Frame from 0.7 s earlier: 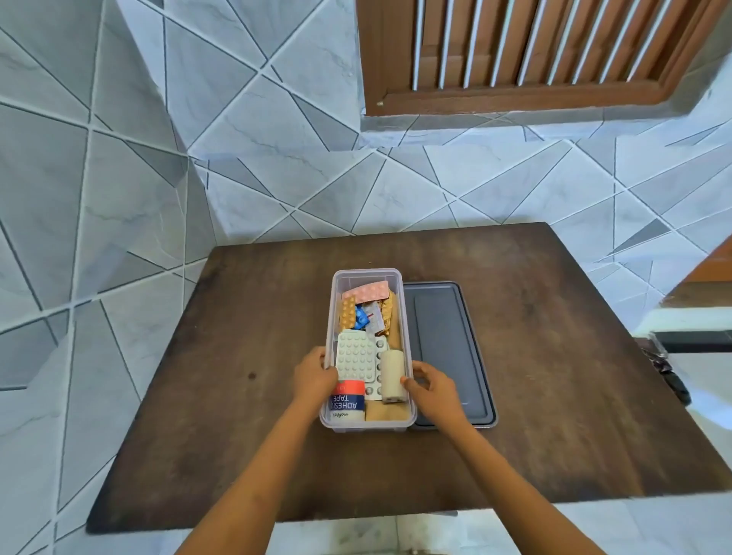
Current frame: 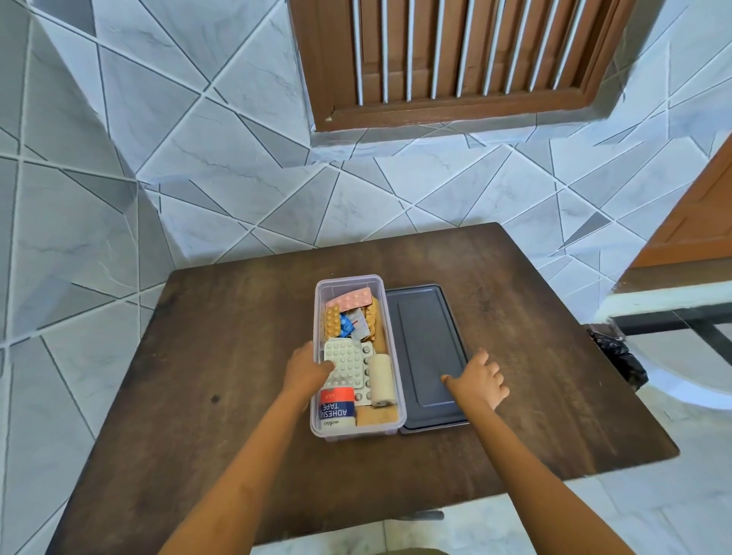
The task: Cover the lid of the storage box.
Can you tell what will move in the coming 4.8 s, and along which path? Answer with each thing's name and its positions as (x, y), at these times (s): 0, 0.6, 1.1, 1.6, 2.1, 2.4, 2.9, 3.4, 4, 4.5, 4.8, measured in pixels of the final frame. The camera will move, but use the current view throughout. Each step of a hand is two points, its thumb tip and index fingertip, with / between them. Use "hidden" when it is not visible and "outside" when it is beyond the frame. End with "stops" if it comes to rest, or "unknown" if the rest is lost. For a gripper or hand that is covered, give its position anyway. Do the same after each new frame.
clear plastic storage box: (356, 356) (352, 356) (352, 356) (352, 356) (352, 356) (358, 351) (359, 350) (357, 346) (364, 359) (364, 363) (366, 368)
dark grey box lid: (426, 356) (387, 338) (341, 359) (348, 350) (354, 340) (356, 341) (354, 340) (352, 336) (362, 349) (362, 350) (364, 355)
left hand: (332, 363)/(325, 348) (379, 307)/(383, 303) (304, 350)/(299, 343) (309, 341)/(304, 333) (315, 331)/(313, 324) (319, 335)/(314, 324) (320, 335)/(320, 339) (314, 354)/(313, 369) (323, 334)/(324, 354) (324, 319)/(319, 334) (323, 283)/(321, 288)
right hand: (445, 377)/(481, 359) (365, 348)/(375, 332) (387, 360)/(391, 351) (389, 347)/(384, 350) (388, 343)/(395, 333) (391, 345)/(392, 341) (393, 346)/(396, 344) (399, 359)/(396, 367) (397, 327)/(395, 347) (395, 321)/(396, 333) (387, 279)/(381, 288)

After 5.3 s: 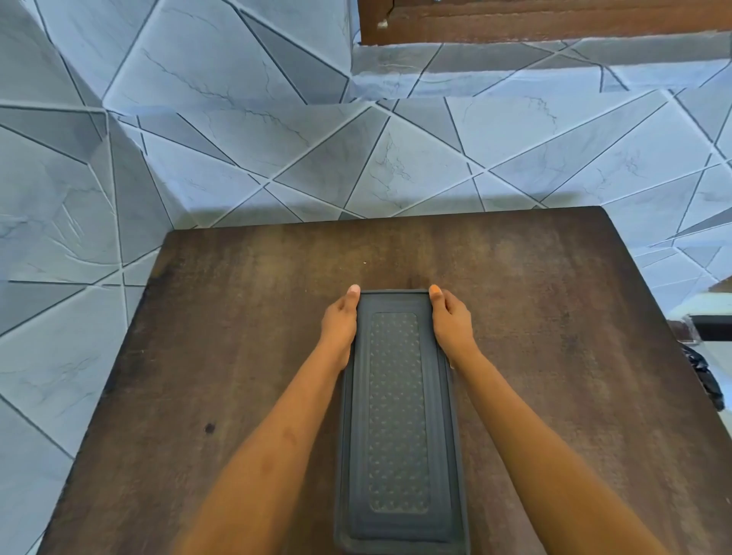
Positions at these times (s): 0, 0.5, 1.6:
clear plastic storage box: (398, 417) (399, 424) (391, 311)
dark grey box lid: (398, 413) (399, 411) (389, 287)
left hand: (356, 286)/(365, 298) (366, 378)/(352, 352) (361, 306)/(336, 281)
right hand: (434, 287)/(433, 313) (441, 376)/(436, 360) (420, 307)/(440, 280)

